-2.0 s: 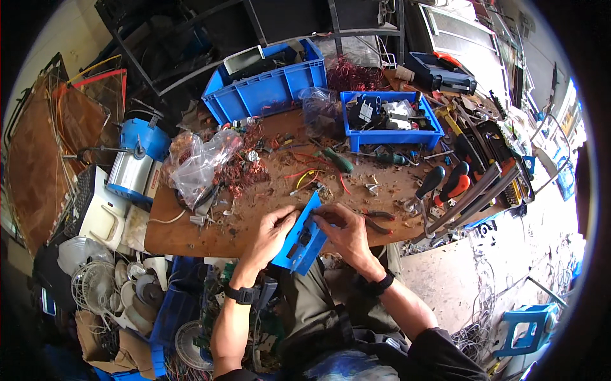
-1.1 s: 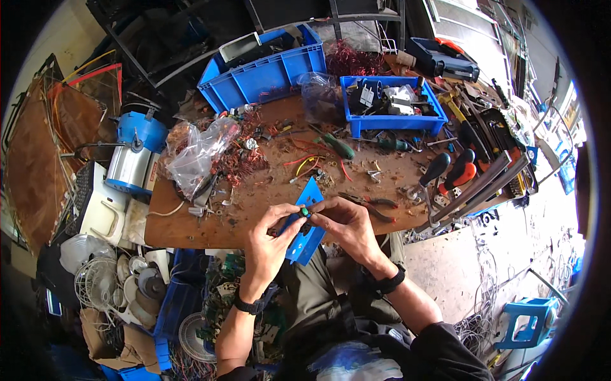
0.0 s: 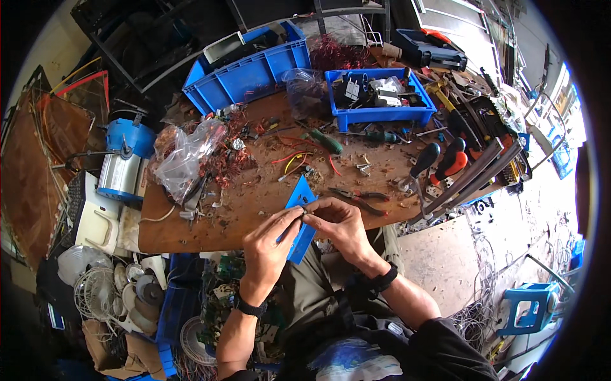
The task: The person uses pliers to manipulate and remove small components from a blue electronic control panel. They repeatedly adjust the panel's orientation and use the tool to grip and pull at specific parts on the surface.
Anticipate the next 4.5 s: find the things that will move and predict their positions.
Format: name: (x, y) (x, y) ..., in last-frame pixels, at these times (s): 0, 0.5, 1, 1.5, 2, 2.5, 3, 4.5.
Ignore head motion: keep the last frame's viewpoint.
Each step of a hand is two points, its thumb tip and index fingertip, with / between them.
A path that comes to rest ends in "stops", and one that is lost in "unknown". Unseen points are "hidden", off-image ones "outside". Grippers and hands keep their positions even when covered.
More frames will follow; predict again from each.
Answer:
blue metal control panel: (300, 221) (292, 220) (284, 218) (291, 220) (295, 222) (296, 223) (306, 227) (332, 239)
small green and black button: (304, 212) (355, 158) (348, 148) stops
left hand: (296, 221)/(298, 208) (273, 221)/(275, 199) (266, 227)/(266, 216) (285, 240)/(283, 232) (286, 244)/(286, 229) (284, 243)/(286, 233) (305, 264)/(296, 227) (323, 237)/(317, 242)
right hand: (308, 218)/(306, 209) (358, 162)/(359, 154) (330, 213)/(327, 203) (293, 235)/(299, 223) (297, 234)/(303, 227) (296, 236)/(307, 227) (307, 237)/(312, 226) (334, 240)/(332, 236)

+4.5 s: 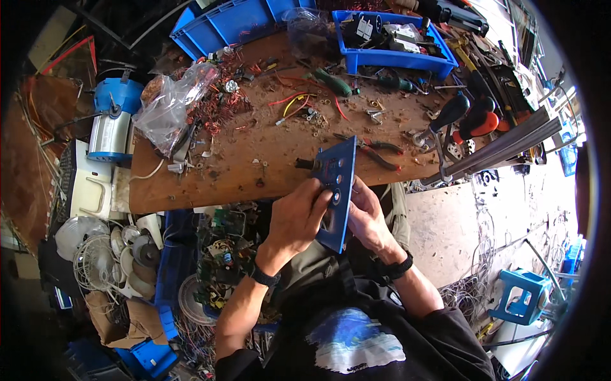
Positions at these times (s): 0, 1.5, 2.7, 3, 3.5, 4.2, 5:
blue metal control panel: (336, 193) (286, 199) (294, 203) (292, 205) (278, 212) (273, 217) (329, 215)
left hand: (326, 191)/(319, 197) (289, 218)/(294, 201) (304, 209)/(298, 191) (297, 212)/(295, 195) (289, 236)/(283, 223) (271, 226)/(280, 213) (333, 236)/(328, 212)
right hand: (339, 195)/(336, 190) (291, 211)/(302, 202) (315, 214)/(311, 206) (309, 212)/(311, 210) (291, 229)/(304, 219) (295, 240)/(292, 212) (354, 223)/(331, 213)

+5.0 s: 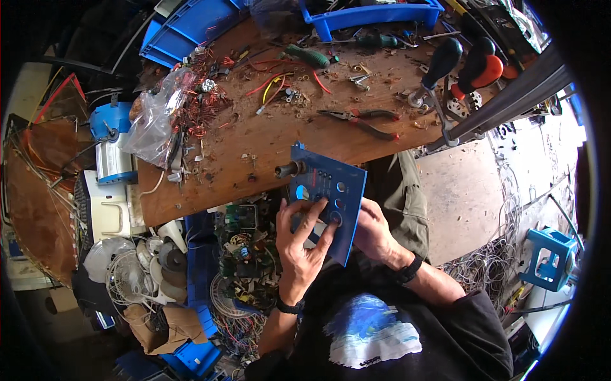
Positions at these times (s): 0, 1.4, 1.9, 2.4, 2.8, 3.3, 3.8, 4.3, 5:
blue metal control panel: (326, 202) (330, 203) (300, 204) (276, 201) (267, 226) (257, 228) (234, 244) (242, 249) (255, 242)
needle-nose pliers with red and black handles: (354, 117) (354, 117) (354, 117) (354, 117) (354, 117) (354, 117) (361, 114) (348, 182) (323, 196)
left hand: (334, 223)/(323, 200) (338, 220)/(328, 204) (290, 213)/(293, 196) (263, 211)/(274, 191) (254, 222)/(271, 196) (250, 204)/(277, 172) (230, 240)/(250, 182) (240, 244)/(258, 181) (244, 233)/(267, 178)
right hand: (353, 208)/(329, 198) (379, 184)/(333, 185) (320, 253)/(310, 198) (323, 207)/(320, 194) (313, 225)/(304, 216) (359, 158)/(356, 135) (375, 130)/(375, 105) (355, 226)/(343, 194) (345, 228)/(332, 193)

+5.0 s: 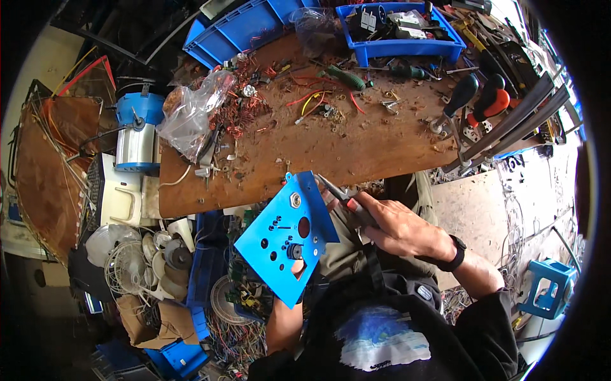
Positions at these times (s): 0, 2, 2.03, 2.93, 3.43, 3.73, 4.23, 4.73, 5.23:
blue metal control panel: (287, 236) (293, 237) (293, 238) (318, 197) (322, 208) (335, 184) (329, 194) (328, 177) (344, 183)
needle-nose pliers with red and black handles: (349, 203) (334, 205) (334, 205) (367, 199) (378, 187) (376, 139) (377, 189) (349, 232) (353, 226)
left hand: (281, 225)/(304, 179) (283, 217)/(307, 180) (283, 217)/(306, 180) (301, 183)/(290, 169) (276, 211)/(280, 189) (284, 189)/(285, 181) (282, 170)/(294, 182) (261, 187)/(271, 173) (285, 175)/(308, 174)
right hand: (368, 233)/(358, 201) (349, 219)/(342, 199) (349, 219)/(343, 199) (362, 219)/(354, 207) (363, 219)/(368, 202) (375, 171)/(377, 149) (371, 220)/(363, 207) (357, 257)/(335, 248) (361, 248)/(340, 241)

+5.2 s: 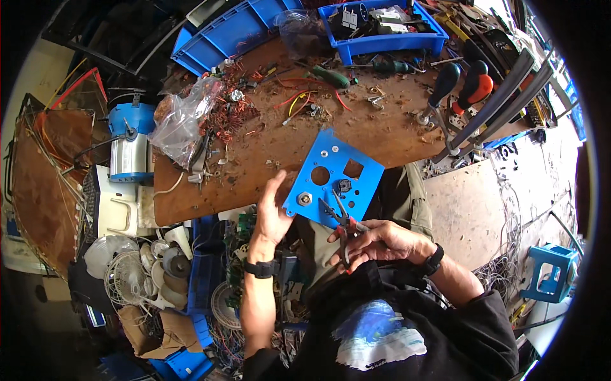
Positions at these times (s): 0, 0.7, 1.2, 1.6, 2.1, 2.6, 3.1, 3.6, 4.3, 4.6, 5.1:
blue metal control panel: (334, 180) (321, 154) (323, 154) (325, 156) (319, 152) (316, 158) (317, 160) (319, 160) (327, 172) (318, 147) (317, 143)
needle-nose pliers with red and black handles: (346, 222) (341, 228) (334, 223) (332, 224) (334, 223) (335, 225) (334, 226) (336, 225) (347, 232) (352, 210) (331, 214)
left hand: (275, 175)/(298, 174) (292, 158)/(300, 169) (294, 161)/(302, 175) (289, 163)/(302, 177) (285, 165)/(301, 176) (297, 165)/(296, 167) (297, 164)/(294, 167) (298, 165)/(299, 170) (309, 163)/(306, 170) (298, 141)/(293, 139) (295, 130)/(288, 130)
right hand: (354, 243)/(333, 238) (352, 249)/(328, 243) (344, 239)/(318, 238) (342, 244)/(315, 237) (344, 245)/(316, 236) (356, 245)/(330, 236) (351, 246)/(330, 233) (349, 247)/(333, 240) (354, 259)/(340, 254) (353, 239)/(348, 238) (340, 240)/(316, 231)

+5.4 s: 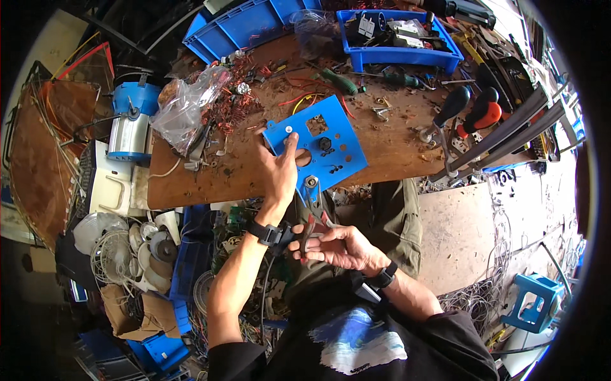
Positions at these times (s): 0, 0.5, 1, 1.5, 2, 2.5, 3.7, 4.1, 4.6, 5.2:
blue metal control panel: (316, 147) (312, 147) (314, 148) (315, 149) (317, 150) (320, 154) (296, 166) (288, 171) (280, 187) (284, 182)
needle-nose pliers with red and black handles: (315, 215) (315, 215) (314, 216) (316, 216) (315, 218) (320, 218) (352, 204) (341, 208) (334, 212) (341, 208)
left hand: (294, 133)/(276, 128) (292, 139)/(275, 133) (294, 129)/(279, 130) (295, 131)/(278, 134) (300, 133)/(282, 135) (304, 132)/(287, 132) (263, 176)/(269, 163) (288, 227)/(283, 199) (299, 244)/(294, 228) (271, 238)/(284, 210)
right hand: (323, 239)/(297, 228) (331, 240)/(305, 222) (325, 244)/(297, 228) (328, 240)/(308, 223) (328, 241)/(309, 228) (326, 245)/(315, 238) (329, 201)/(330, 205) (323, 208)/(321, 212) (319, 214)/(314, 214) (319, 212)/(321, 219)

